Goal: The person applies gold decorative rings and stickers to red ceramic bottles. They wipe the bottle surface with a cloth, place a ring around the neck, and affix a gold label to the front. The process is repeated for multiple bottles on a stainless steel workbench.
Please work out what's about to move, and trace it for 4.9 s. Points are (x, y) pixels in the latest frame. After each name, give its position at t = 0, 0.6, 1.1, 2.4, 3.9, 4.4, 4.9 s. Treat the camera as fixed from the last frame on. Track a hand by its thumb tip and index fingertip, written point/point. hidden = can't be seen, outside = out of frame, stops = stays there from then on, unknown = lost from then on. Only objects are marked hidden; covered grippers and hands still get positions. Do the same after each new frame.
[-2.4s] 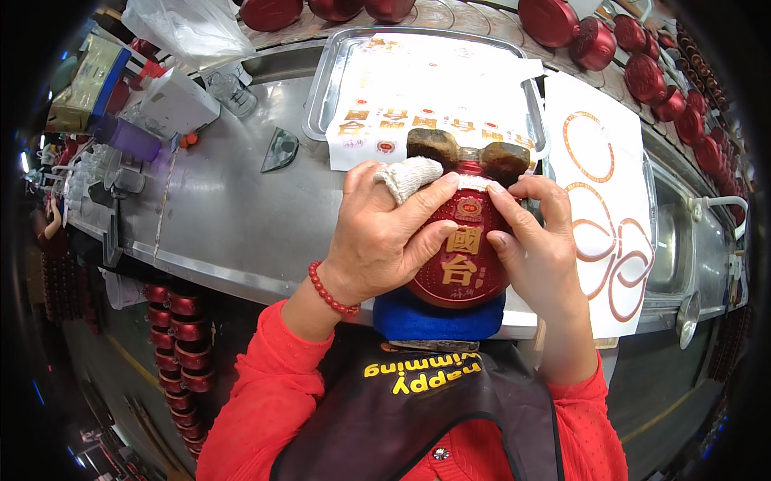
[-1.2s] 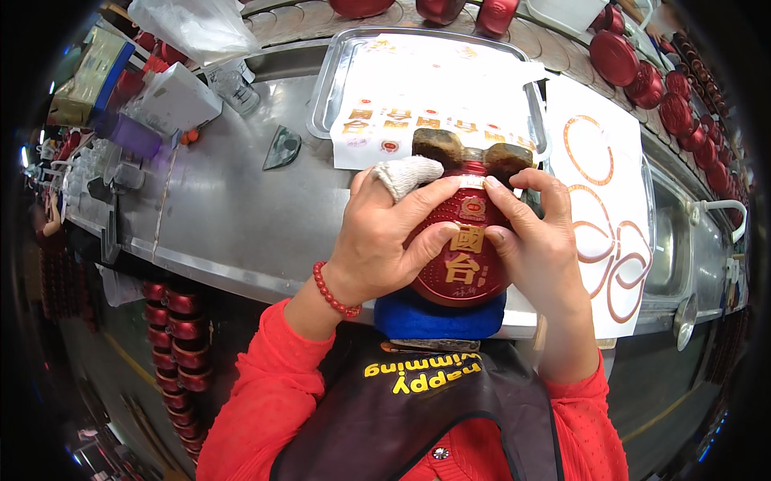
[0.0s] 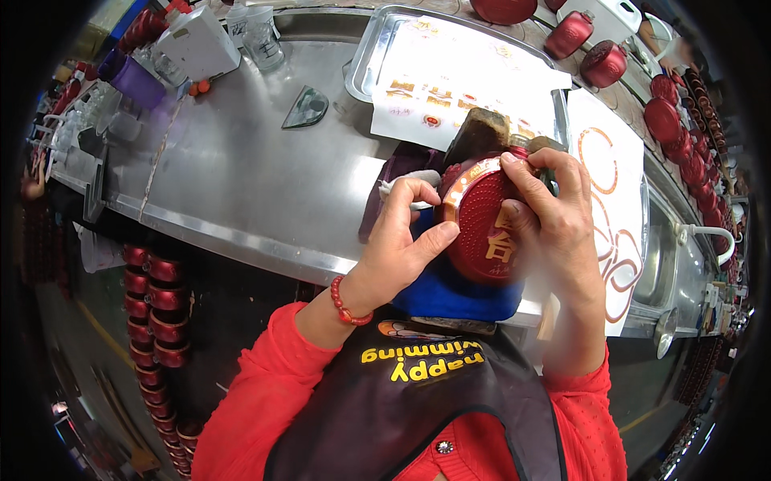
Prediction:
left hand: (450, 231)/(432, 199) (451, 233)/(439, 181) (457, 177)/(456, 159) (464, 241)/(441, 169) (468, 197)/(458, 162) (479, 199)/(496, 166) (464, 225)/(471, 165)
right hand: (511, 205)/(508, 163) (509, 206)/(509, 164) (511, 206)/(513, 160) (509, 205)/(508, 162) (516, 207)/(514, 162) (516, 207)/(518, 161) (519, 205)/(525, 161)

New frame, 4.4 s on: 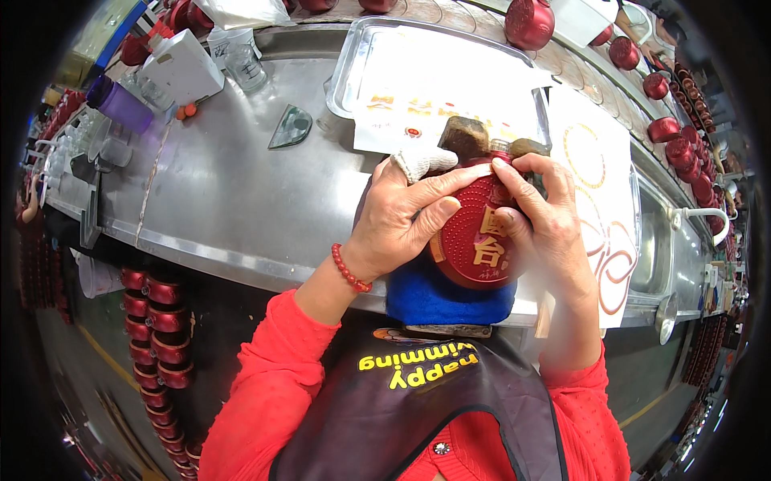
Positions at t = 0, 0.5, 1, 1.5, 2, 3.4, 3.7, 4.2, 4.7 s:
round red ceramic bottle: (477, 224) (479, 223) (483, 223) (486, 226) (494, 229) stops
green plastic scraper: hidden hidden hidden hidden (562, 244) hidden hidden (532, 267) (544, 255)
left hand: (462, 205)/(477, 171) (449, 232)/(453, 172) (456, 254)/(448, 168) (481, 242)/(485, 169) (510, 238)/(515, 173) (510, 245)/(523, 181) (514, 255)/(534, 205) (518, 273)/(536, 221) (510, 246)/(520, 190)
right hand: (501, 209)/(499, 164) (504, 208)/(506, 163) (523, 210)/(532, 163) (535, 216)/(530, 184) (539, 240)/(541, 240) (526, 261)/(530, 225) (518, 266)/(523, 256) (501, 294)/(507, 288) (519, 269)/(531, 227)

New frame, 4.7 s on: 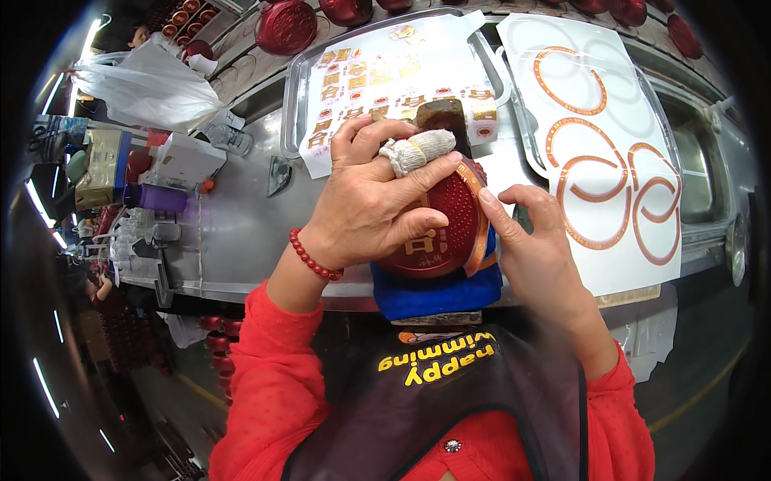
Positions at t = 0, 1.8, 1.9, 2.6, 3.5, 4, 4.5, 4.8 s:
round red ceramic bottle: (428, 214) (417, 203) (417, 204) (417, 205) (420, 203) (420, 205) (426, 201) (425, 199)
gold ring decal: (428, 216) (417, 208) (417, 209) (417, 209) (420, 206) (420, 208) (428, 203) (430, 201)
green plastic scraper: (522, 218) (519, 232) (519, 234) (517, 253) (514, 261) (498, 273) hidden hidden
left hand: (447, 225)/(450, 158) (449, 270)/(445, 271) (447, 269)/(444, 270) (412, 277)/(420, 276) (463, 256)/(434, 230) (434, 275)/(385, 242) (387, 264)/(381, 257) (393, 252)/(383, 250)
right hand: (505, 241)/(481, 193) (514, 244)/(478, 210) (509, 251)/(475, 215) (508, 269)/(476, 231) (503, 274)/(471, 238) (492, 286)/(454, 256) (497, 284)/(451, 255) (500, 285)/(455, 255)

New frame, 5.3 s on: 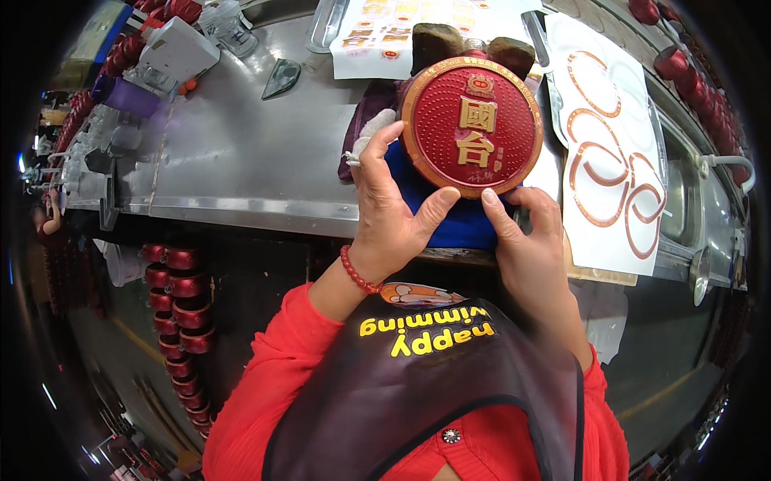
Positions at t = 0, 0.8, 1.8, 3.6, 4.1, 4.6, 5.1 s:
left hand: (454, 192)/(392, 127) (446, 176)/(395, 116) (469, 201)/(393, 126) (441, 176)/(392, 108) (457, 178)/(396, 105) (449, 171)/(396, 102) (433, 173)/(401, 106)
right hand: (510, 236)/(482, 192) (518, 222)/(518, 174) (522, 223)/(519, 176) (514, 200)/(547, 148) (512, 200)/(547, 152) (515, 201)/(548, 152) (560, 167)/(560, 136)

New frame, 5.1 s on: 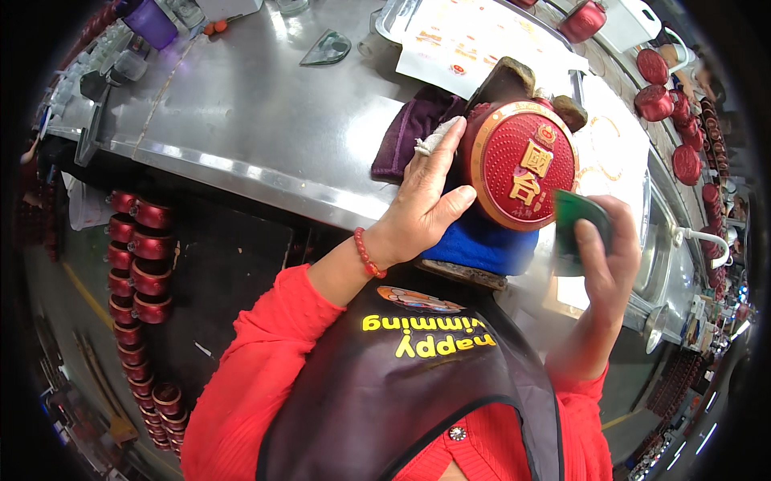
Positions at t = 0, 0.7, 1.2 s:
green plastic scraper: (579, 225) (535, 202) (558, 219)
left hand: (473, 195)/(457, 122) (485, 210)/(457, 124) (491, 199)/(457, 121)
right hand: (583, 221)/(589, 196) (532, 200)/(527, 165) (556, 210)/(555, 179)

